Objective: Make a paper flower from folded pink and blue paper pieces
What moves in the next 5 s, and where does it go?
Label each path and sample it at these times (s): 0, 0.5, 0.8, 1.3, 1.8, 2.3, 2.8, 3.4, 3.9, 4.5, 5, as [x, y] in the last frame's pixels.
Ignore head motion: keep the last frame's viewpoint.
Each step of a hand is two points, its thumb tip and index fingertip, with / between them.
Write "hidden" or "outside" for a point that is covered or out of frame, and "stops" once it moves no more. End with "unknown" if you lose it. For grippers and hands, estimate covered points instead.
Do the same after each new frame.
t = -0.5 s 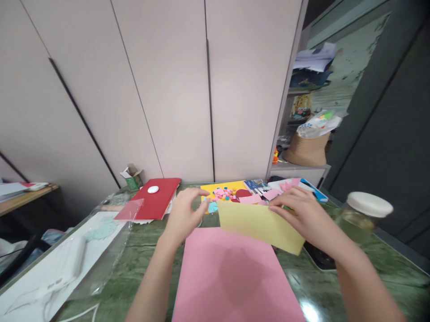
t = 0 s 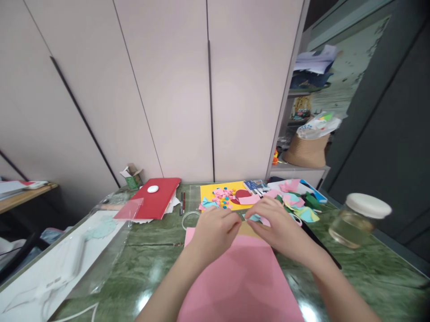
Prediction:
yellow paper sheet: [247, 230] [251, 236] [234, 221] [246, 230] [250, 244] [268, 235] [251, 225] [258, 249] [251, 235] [239, 225] [248, 233]
left hand: [236, 222]/[238, 228] [219, 215]/[222, 220] [207, 207]/[210, 211] [219, 212]/[224, 212] [237, 226]/[240, 230] [211, 212]/[214, 218] [230, 220]/[228, 212] [240, 226]/[235, 235] [225, 217]/[223, 221] [217, 207]/[215, 214] [226, 215]/[228, 211]
right hand: [253, 220]/[249, 220] [272, 216]/[273, 224] [283, 202]/[285, 208] [265, 209]/[260, 211] [251, 223]/[248, 230] [281, 210]/[278, 212] [272, 210]/[269, 212] [251, 229]/[249, 234] [269, 219]/[269, 224] [287, 199]/[284, 199] [260, 212]/[261, 217]

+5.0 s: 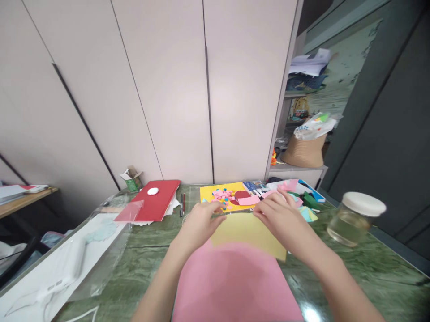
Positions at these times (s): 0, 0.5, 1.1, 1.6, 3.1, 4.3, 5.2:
yellow paper sheet: [247, 233] [246, 244] [258, 224] [245, 249] [252, 217] [232, 237] [245, 269]
left hand: [224, 215]/[227, 211] [234, 224]/[236, 229] [205, 203]/[208, 204] [230, 224]/[234, 229] [224, 212]/[219, 210] [229, 216]/[234, 216] [235, 227]/[241, 230]
right hand: [258, 212]/[259, 217] [254, 222]/[256, 229] [280, 207]/[280, 209] [255, 219]/[256, 224] [285, 204]/[282, 206] [237, 236]/[232, 210] [251, 231]/[243, 231]

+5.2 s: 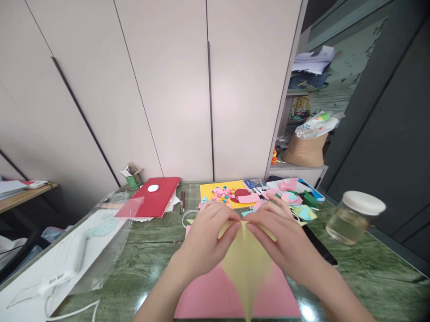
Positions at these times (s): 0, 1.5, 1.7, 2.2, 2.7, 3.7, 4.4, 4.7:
yellow paper sheet: [246, 264] [244, 273] [244, 273] [244, 273] [245, 278] [245, 280] [246, 279] [233, 266]
left hand: [237, 224]/[242, 226] [240, 229]/[247, 236] [241, 227]/[246, 236] [240, 231]/[243, 236] [242, 234]/[245, 242] [243, 231]/[247, 238] [243, 229]/[245, 235] [227, 222]/[226, 223]
right hand: [253, 228]/[245, 227] [253, 231]/[251, 237] [253, 232]/[250, 236] [252, 234]/[248, 237] [253, 236]/[250, 241] [253, 233]/[249, 239] [251, 231]/[249, 234] [262, 221]/[267, 230]

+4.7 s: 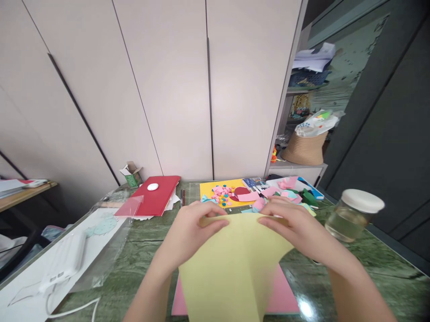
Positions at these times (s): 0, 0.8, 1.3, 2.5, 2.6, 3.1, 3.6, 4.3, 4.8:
yellow paper sheet: [232, 264] [231, 262] [222, 276] [217, 260] [216, 260] hidden hidden [214, 259] [213, 253]
yellow paper half sheet: hidden hidden hidden [254, 264] [254, 261] [255, 262] [262, 271] [270, 273] [265, 262]
left hand: [227, 220]/[225, 221] [217, 211]/[211, 221] [213, 218]/[209, 222] [220, 257]/[220, 235] [220, 257]/[220, 235] unknown
right hand: [261, 219]/[266, 228] [267, 212]/[269, 221] [261, 224]/[266, 230] [270, 233]/[269, 225] [270, 232]/[271, 221] [274, 251]/[274, 250] [284, 268]/[281, 263] [296, 277]/[292, 263] [291, 277]/[290, 267]

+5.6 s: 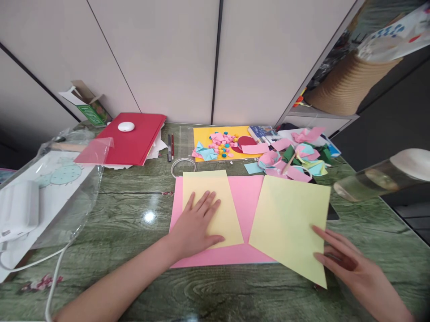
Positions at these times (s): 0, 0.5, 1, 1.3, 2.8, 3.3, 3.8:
yellow paper sheet: [213, 211] [215, 211] [211, 212] [218, 220] [231, 235] stops
yellow paper half sheet: [291, 224] [301, 159] [271, 145] [255, 137] stops
pink and blue paper flower: [269, 160] [269, 160] [269, 160] [269, 160] [308, 148] [305, 150] [288, 155]
right hand: [318, 255]/[314, 230] [313, 189]/[315, 170] unknown

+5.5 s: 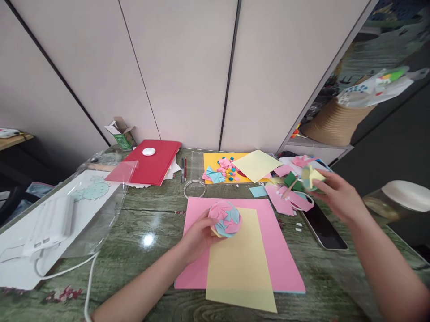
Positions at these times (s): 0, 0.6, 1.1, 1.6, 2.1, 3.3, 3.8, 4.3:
pink and blue paper flower: [224, 219] [219, 214] [216, 213] [218, 215] [219, 220] [193, 149] stops
yellow and blue paper flower: [311, 178] [243, 202] [252, 201] [229, 224] [233, 225] [193, 155] stops
left hand: [220, 222]/[224, 209] [216, 214]/[219, 205] [210, 214]/[214, 204] [216, 216]/[224, 208] [231, 237]/[226, 207] [215, 226]/[217, 205] [211, 227]/[219, 216] [190, 204]/[196, 210]
right hand: [315, 180]/[314, 172] [249, 204]/[240, 194] [252, 197]/[244, 194] [234, 215]/[232, 215] [235, 219]/[231, 198] [197, 152]/[199, 151] [235, 157]/[234, 153] [270, 221]/[264, 218]

